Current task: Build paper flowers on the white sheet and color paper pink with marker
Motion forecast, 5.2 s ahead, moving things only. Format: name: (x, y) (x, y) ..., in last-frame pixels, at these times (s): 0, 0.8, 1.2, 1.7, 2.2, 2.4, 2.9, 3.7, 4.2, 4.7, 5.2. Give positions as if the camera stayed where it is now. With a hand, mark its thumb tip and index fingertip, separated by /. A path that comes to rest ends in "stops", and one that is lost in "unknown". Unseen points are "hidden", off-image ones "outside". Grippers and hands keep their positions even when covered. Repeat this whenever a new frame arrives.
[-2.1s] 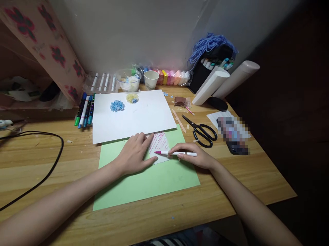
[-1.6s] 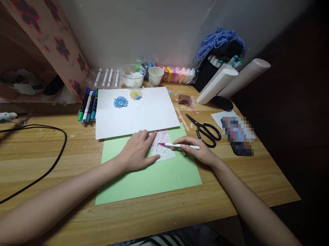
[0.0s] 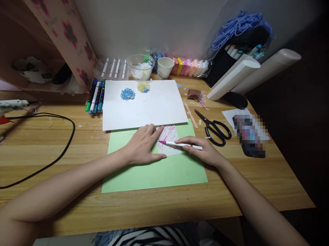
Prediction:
white marker with pink tip: (180, 145) (184, 141) (194, 136) (185, 146) (184, 143) (187, 137) (191, 135) (194, 137) (192, 139) (193, 140) (190, 139)
small white paper square with pink scribbles: (169, 141) (169, 141) (169, 141) (169, 141) (169, 141) (169, 141) (169, 141) (164, 148) (162, 140) stops
left hand: (167, 158)/(165, 127) (168, 158)/(165, 127) (167, 150)/(163, 126) (165, 149)/(165, 128) (165, 149)/(165, 128) (165, 149)/(165, 128) (165, 149)/(165, 128) (164, 149)/(167, 139) (164, 147)/(168, 131) stops
right hand: (183, 147)/(175, 144) (186, 141)/(179, 139) (196, 137)/(188, 135) (186, 146)/(179, 145) (185, 144)/(178, 143) (187, 138)/(181, 136) (191, 136)/(185, 134) (195, 136)/(190, 135) (192, 141)/(187, 140) (192, 140)/(187, 139) (192, 141)/(184, 140)

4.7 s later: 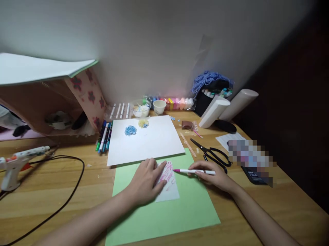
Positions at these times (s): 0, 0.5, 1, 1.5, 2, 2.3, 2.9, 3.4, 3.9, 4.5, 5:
white marker with pink tip: (194, 172) (191, 171) (191, 175) (192, 171) (191, 175) (192, 174) (194, 173) (192, 174) (190, 179) (194, 174) (188, 182)
right hand: (193, 171)/(189, 170) (193, 172)/(186, 172) (191, 175)/(186, 176) (190, 173)/(185, 174) (191, 176)/(185, 177) (192, 176)/(186, 177) (194, 174)/(188, 176) (192, 177)/(185, 178) (192, 180)/(184, 181) (193, 174)/(186, 175) (189, 182)/(182, 183)

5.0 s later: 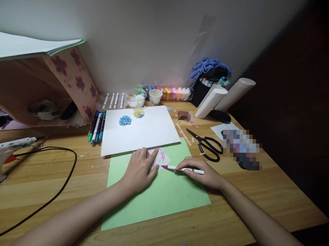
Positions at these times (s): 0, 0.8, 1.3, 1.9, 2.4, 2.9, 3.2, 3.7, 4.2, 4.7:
white marker with pink tip: (182, 169) (185, 168) (190, 165) (186, 162) (186, 161) (182, 170) (183, 169) (181, 169) (181, 174) (175, 174)
left hand: (157, 165)/(158, 149) (159, 168)/(159, 149) (159, 168)/(159, 149) (159, 167)/(159, 149) (161, 167)/(163, 151) (158, 164)/(161, 150) (157, 163)/(161, 150) (155, 159)/(160, 148) stops
right hand: (183, 170)/(177, 171) (187, 168)/(180, 169) (190, 164)/(184, 166) (188, 163)/(181, 163) (187, 163)/(180, 162) (184, 173)/(176, 173) (184, 172)/(178, 173) (183, 171)/(176, 171) (182, 174)/(175, 175) (178, 177)/(170, 175)

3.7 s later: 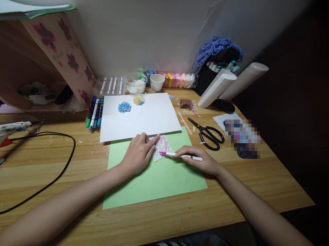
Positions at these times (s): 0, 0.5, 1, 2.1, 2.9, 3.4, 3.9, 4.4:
white marker with pink tip: (180, 156) (180, 161) (175, 160) (174, 156) (173, 154) (172, 149) (174, 146) (178, 147)
right hand: (182, 158)/(175, 158) (182, 160)/(175, 162) (177, 163)/(169, 161) (176, 159)/(168, 157) (174, 157)/(166, 155) (174, 152)/(166, 150) (175, 149)/(168, 145) (178, 149)/(171, 148)

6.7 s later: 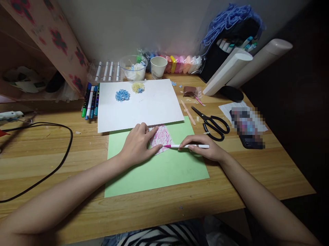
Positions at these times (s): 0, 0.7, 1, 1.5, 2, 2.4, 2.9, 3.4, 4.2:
white marker with pink tip: (186, 146) (188, 149) (188, 148) (196, 144) (198, 135) (187, 138) (185, 137) (176, 140) (172, 139)
small white paper square with pink scribbles: (160, 140) (160, 140) (160, 140) (160, 140) (163, 145) (163, 149) stops
left hand: (162, 145)/(158, 128) (163, 148)/(159, 128) (163, 148)/(158, 128) (162, 148)/(159, 128) (165, 153)/(164, 136) (165, 154)/(168, 146) stops
right hand: (187, 146)/(181, 148) (189, 148)/(182, 150) (190, 149)/(183, 151) (196, 144)/(191, 146) (199, 135)/(192, 135) (188, 139)/(181, 138) (185, 138)/(178, 138) (177, 143)/(170, 142) (175, 143)/(166, 140)

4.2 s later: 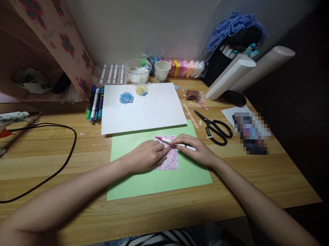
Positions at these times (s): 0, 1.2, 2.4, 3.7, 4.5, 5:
white marker with pink tip: (176, 143) (180, 141) (195, 121) (181, 142) (168, 147) (169, 148)
left hand: (168, 156)/(171, 149) (168, 157)/(171, 150) (159, 141)/(161, 139) (159, 179)/(159, 154) (152, 169)/(151, 153) (152, 172)/(154, 156)
right hand: (178, 146)/(170, 144) (180, 144)/(174, 144) (182, 137)/(182, 133) (188, 134)/(175, 140) (170, 146)/(166, 147) (171, 147)/(167, 149)

